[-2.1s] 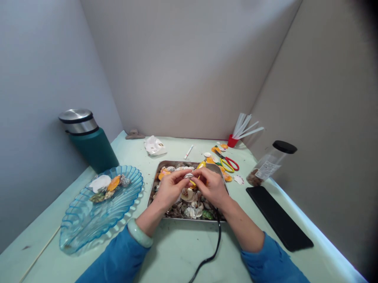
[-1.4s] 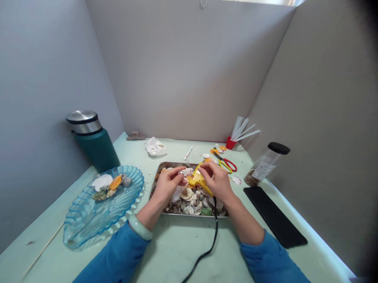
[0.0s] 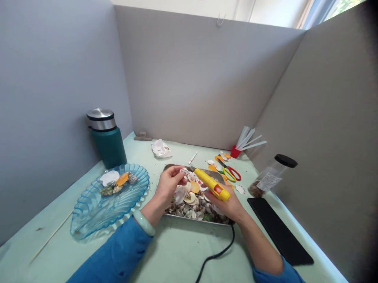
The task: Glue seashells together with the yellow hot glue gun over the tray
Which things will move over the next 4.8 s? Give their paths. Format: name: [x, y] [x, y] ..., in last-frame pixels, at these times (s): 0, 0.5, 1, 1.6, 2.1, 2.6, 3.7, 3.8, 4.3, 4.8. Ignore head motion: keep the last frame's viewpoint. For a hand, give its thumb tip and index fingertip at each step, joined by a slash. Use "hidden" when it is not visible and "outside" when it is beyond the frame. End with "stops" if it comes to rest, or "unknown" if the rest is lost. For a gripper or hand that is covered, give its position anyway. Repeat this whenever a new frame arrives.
yellow hot glue gun: [210, 183] [204, 190] [205, 190] [204, 190] [205, 190] [205, 190] [204, 190] [205, 190] [204, 191] [211, 176]
right hand: [206, 193]/[204, 189] [205, 197]/[203, 197] [205, 197]/[203, 197] [205, 198]/[201, 195] [206, 199]/[202, 195] [205, 198]/[202, 195] [205, 197]/[203, 197] [206, 198]/[202, 196] [206, 198]/[202, 196] [208, 184]/[210, 173]

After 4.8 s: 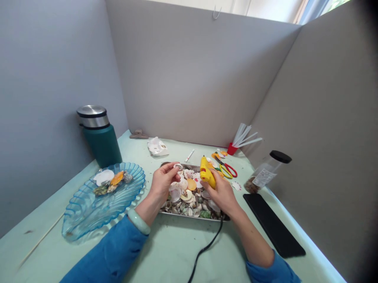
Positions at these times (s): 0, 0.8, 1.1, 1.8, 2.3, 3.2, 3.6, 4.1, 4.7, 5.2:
yellow hot glue gun: [207, 173] [197, 173] stops
small ribbed seashell pair: [178, 167] [186, 174] [189, 175] [190, 175] stops
left hand: [181, 167]/[180, 164] [190, 174]/[189, 171] [193, 176]/[193, 173] [192, 177]/[192, 172] [191, 179]/[194, 174] stops
right hand: [204, 181]/[206, 171] [195, 180]/[196, 180] [195, 180]/[194, 184] stops

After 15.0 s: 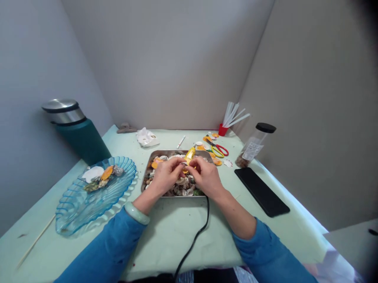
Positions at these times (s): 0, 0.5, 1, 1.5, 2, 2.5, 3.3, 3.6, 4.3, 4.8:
small ribbed seashell pair: [184, 164] [184, 164] [184, 165] [184, 166] [185, 164] [185, 164] [100, 173] [102, 184] stops
left hand: [184, 165]/[187, 163] [183, 165]/[188, 161] [183, 167]/[187, 164] [183, 167]/[188, 163] [186, 167]/[189, 162] [185, 167]/[189, 161] [101, 171]/[102, 167] [149, 171]/[153, 170] [178, 175]/[179, 164] [168, 174]/[170, 174]

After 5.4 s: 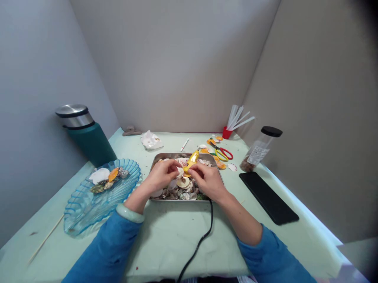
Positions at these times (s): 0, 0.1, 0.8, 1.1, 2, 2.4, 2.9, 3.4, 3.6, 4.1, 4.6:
white scallop shell: [179, 172] [181, 171] [178, 172] [178, 172] [180, 172] [176, 168] [186, 168] [188, 171] stops
left hand: [178, 173]/[182, 169] [181, 174]/[184, 168] [169, 169]/[171, 169] [168, 175]/[172, 171] [179, 175]/[179, 171] [172, 165]/[177, 160] [188, 169]/[184, 162] [193, 170]/[190, 168] [191, 170]/[190, 171] stops
right hand: [191, 172]/[189, 174] [189, 173]/[188, 174] [189, 179]/[189, 181] [188, 179]/[189, 181] [188, 179]/[188, 180] [188, 175]/[188, 179] [199, 163]/[195, 167] [195, 166]/[194, 175] [197, 164]/[198, 175] [195, 167]/[196, 178] [196, 166]/[199, 178]

